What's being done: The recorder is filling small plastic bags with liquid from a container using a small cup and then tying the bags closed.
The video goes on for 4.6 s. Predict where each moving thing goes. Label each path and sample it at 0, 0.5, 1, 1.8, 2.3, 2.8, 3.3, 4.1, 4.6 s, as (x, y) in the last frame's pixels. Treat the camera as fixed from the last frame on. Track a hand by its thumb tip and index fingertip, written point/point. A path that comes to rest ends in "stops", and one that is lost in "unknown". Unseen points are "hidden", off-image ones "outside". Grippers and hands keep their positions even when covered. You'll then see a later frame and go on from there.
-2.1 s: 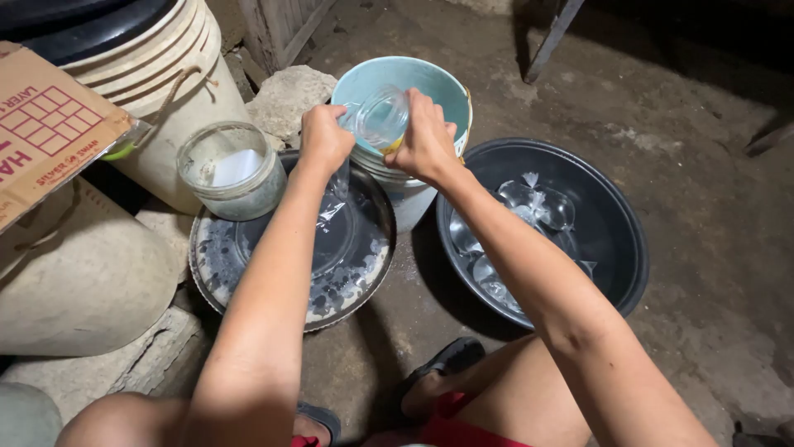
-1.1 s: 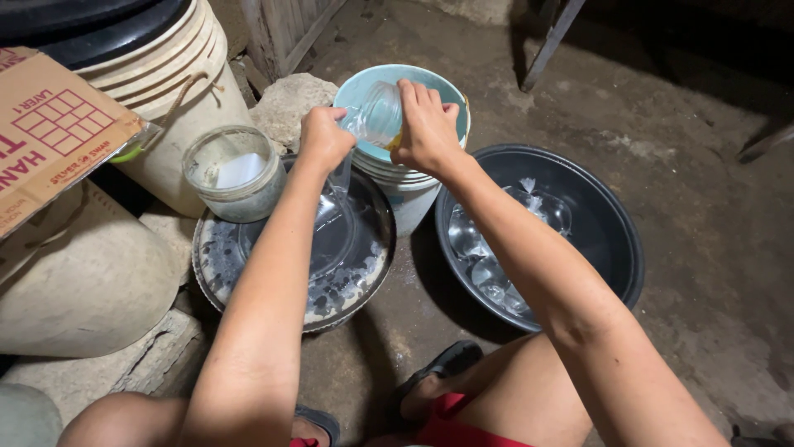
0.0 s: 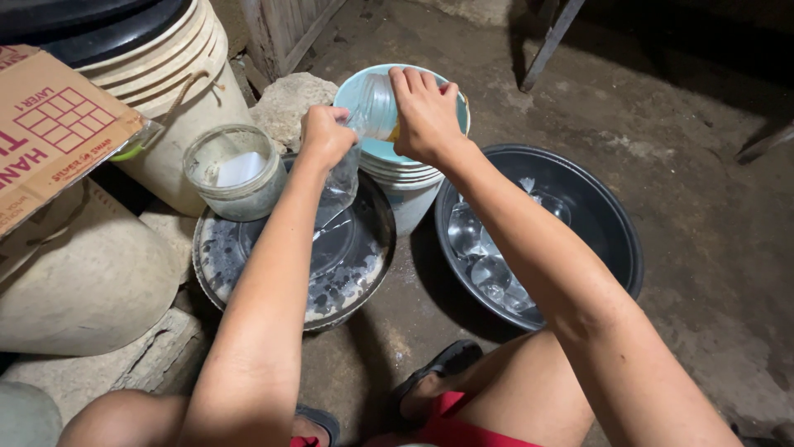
clear plastic jar with yellow and red label: (396, 108) (391, 102) (386, 85) (371, 57) (361, 59) (352, 66) (365, 162) (367, 149) (367, 149)
small clear plastic bag: (339, 181) (336, 177) (328, 170) (316, 161) (313, 164) (312, 166) (312, 168) (312, 169) (320, 166)
left hand: (355, 137)/(345, 112) (352, 130)/(340, 107) (346, 113)/(335, 91) (328, 93)/(317, 71) (321, 94)/(312, 74) (315, 93)/(308, 77) (305, 102)/(304, 96) (301, 100)/(299, 87) (295, 94)/(294, 89)
right hand: (406, 139)/(393, 72) (402, 130)/(386, 61) (396, 111)/(378, 44) (385, 93)/(356, 10) (377, 85)/(344, 13) (362, 112)/(357, 17) (352, 179)/(384, 134) (339, 125)/(343, 116) (351, 120)/(344, 115)

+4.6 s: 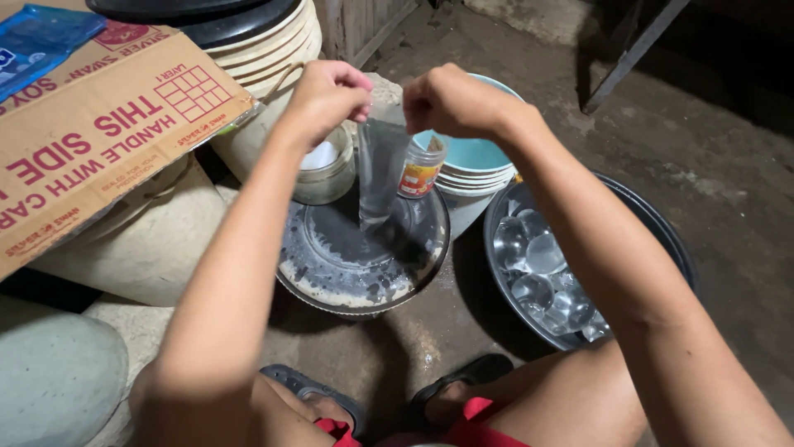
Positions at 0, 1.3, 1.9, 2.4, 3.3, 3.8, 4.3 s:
small clear plastic bag: (381, 165) (388, 181) (400, 194) (407, 222) (380, 220) (377, 236) (384, 227)
left hand: (369, 95)/(369, 90) (391, 126)/(396, 122) (406, 155)/(377, 145) (423, 194)/(414, 167) (368, 213)/(371, 209) (365, 204)/(359, 198) (372, 214)/(375, 198)
right hand: (418, 125)/(412, 120) (397, 131)/(384, 150) (369, 103)/(370, 113) (368, 119)/(370, 133) (357, 158)/(360, 180) (351, 183)/(354, 197) (362, 164)/(363, 184)

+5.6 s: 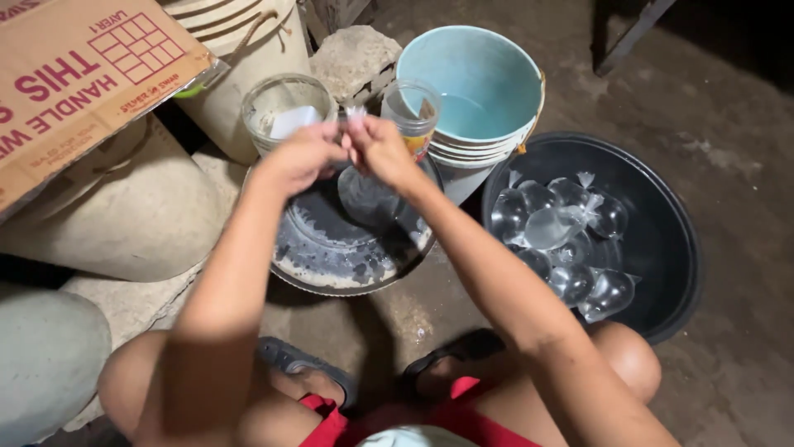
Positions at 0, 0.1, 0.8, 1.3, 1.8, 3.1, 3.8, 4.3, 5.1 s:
clear plastic jar with yellow and red label: (411, 119) (411, 119) (411, 119) (411, 119) (411, 119) hidden (446, 144) (442, 91) (403, 127)
small clear plastic bag: (370, 190) (373, 185) (358, 148) (350, 156) (355, 148) (352, 149) (357, 143) (359, 138) (354, 151)
left hand: (348, 157)/(358, 145) (353, 128)/(371, 115) (332, 66)/(339, 73) (329, 78)/(327, 79) (349, 80)/(355, 80) (366, 83)/(373, 79) (373, 88)/(380, 78) (365, 86)/(373, 73) (347, 98)/(352, 76)
right hand: (350, 121)/(346, 145) (353, 106)/(344, 129) (360, 71)/(355, 100) (363, 104)/(346, 80) (395, 98)/(395, 70) (437, 141)/(446, 122) (440, 157)/(433, 149) (445, 100)/(454, 92) (405, 131)/(422, 124)

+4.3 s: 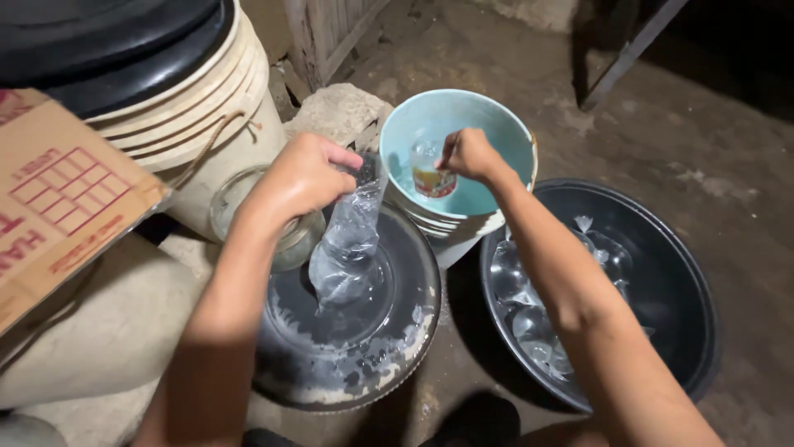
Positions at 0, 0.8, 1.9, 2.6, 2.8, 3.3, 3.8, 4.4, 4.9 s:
clear plastic jar with yellow and red label: (434, 166) (395, 221) (448, 183) (442, 178) (438, 177) (443, 170) (442, 169) (437, 169) (434, 193)
small clear plastic bag: (347, 240) (343, 261) (344, 249) (352, 251) (353, 250) (351, 251) (350, 253) (349, 252) (352, 260)
left hand: (350, 184)/(358, 168) (330, 208)/(335, 181) (336, 181)/(337, 164) (358, 181)/(358, 165) (357, 180)/(359, 171) (357, 180)/(357, 165) (355, 181)/(357, 167) (355, 181)/(353, 159) (352, 186)/(351, 165)
right hand: (437, 169)/(446, 159) (398, 222)/(416, 212) (423, 222)/(476, 120) (432, 219)/(456, 101) (436, 218)/(448, 103) (445, 209)/(441, 98) (446, 205)/(433, 100) (443, 204)/(423, 99) (411, 206)/(454, 129)

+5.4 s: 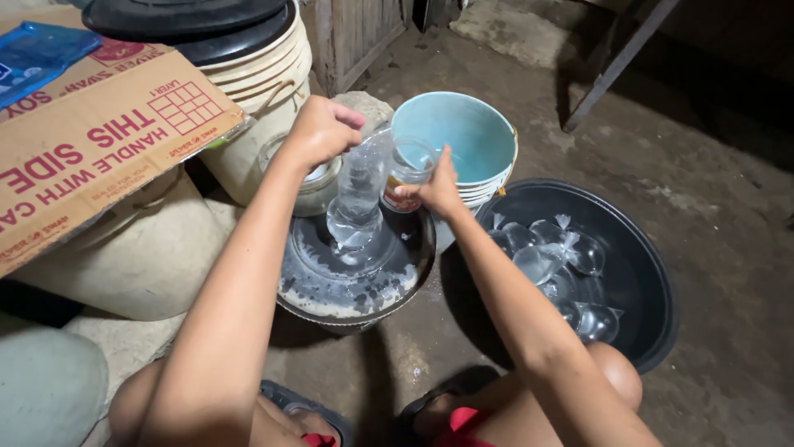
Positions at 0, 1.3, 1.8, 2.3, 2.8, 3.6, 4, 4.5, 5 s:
small clear plastic bag: (359, 199) (371, 211) (376, 214) (379, 204) (387, 205) (373, 217) (369, 223) (374, 223) (370, 228)
left hand: (358, 140)/(362, 127) (388, 152)/(389, 148) (383, 157)/(386, 157) (386, 207)/(394, 179) (378, 202)/(381, 162) (402, 218)/(387, 177) (371, 231)/(376, 185) (373, 230)/(374, 179) (376, 228)/(381, 181)
right hand: (395, 190)/(441, 145) (368, 202)/(349, 158) (391, 170)/(366, 182) (365, 123)/(370, 137) (374, 115)/(378, 127) (345, 123)/(345, 141) (347, 138)/(355, 153) (344, 131)/(353, 154) (347, 137)/(357, 159)

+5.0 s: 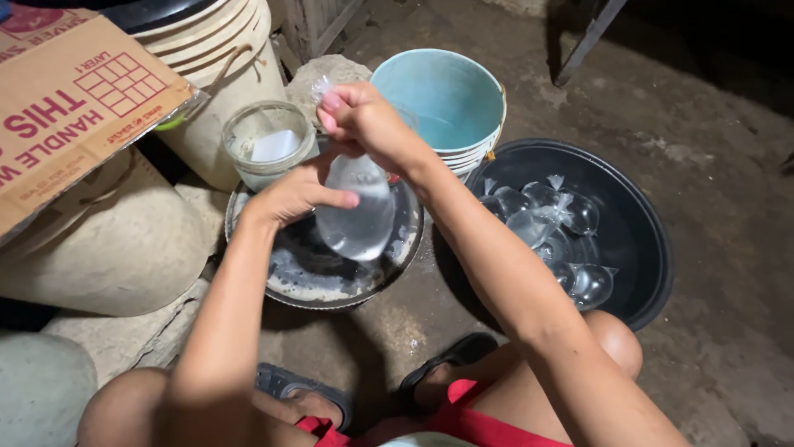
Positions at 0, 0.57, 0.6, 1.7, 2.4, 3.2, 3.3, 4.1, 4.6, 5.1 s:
small clear plastic bag: (355, 202) (368, 191) (370, 191) (359, 178) (354, 185) (362, 213) (365, 213) (363, 206) (345, 197) (342, 200)
left hand: (361, 203)/(365, 149) (381, 212)/(365, 159) (385, 211)/(359, 152) (390, 191)/(332, 163) (373, 175)/(350, 150) (355, 209)/(352, 204) (356, 211)/(353, 203) (350, 190)/(353, 189) (353, 145)/(344, 138) (355, 155)/(343, 148)
right hand: (322, 102)/(334, 126) (319, 110)/(326, 132) (320, 107)/(327, 130) (339, 114)/(342, 132) (342, 139)/(345, 165) (368, 162)/(361, 167) (353, 160)/(350, 171) (343, 161)/(334, 163) (356, 177)/(367, 157) (338, 185)/(338, 175)

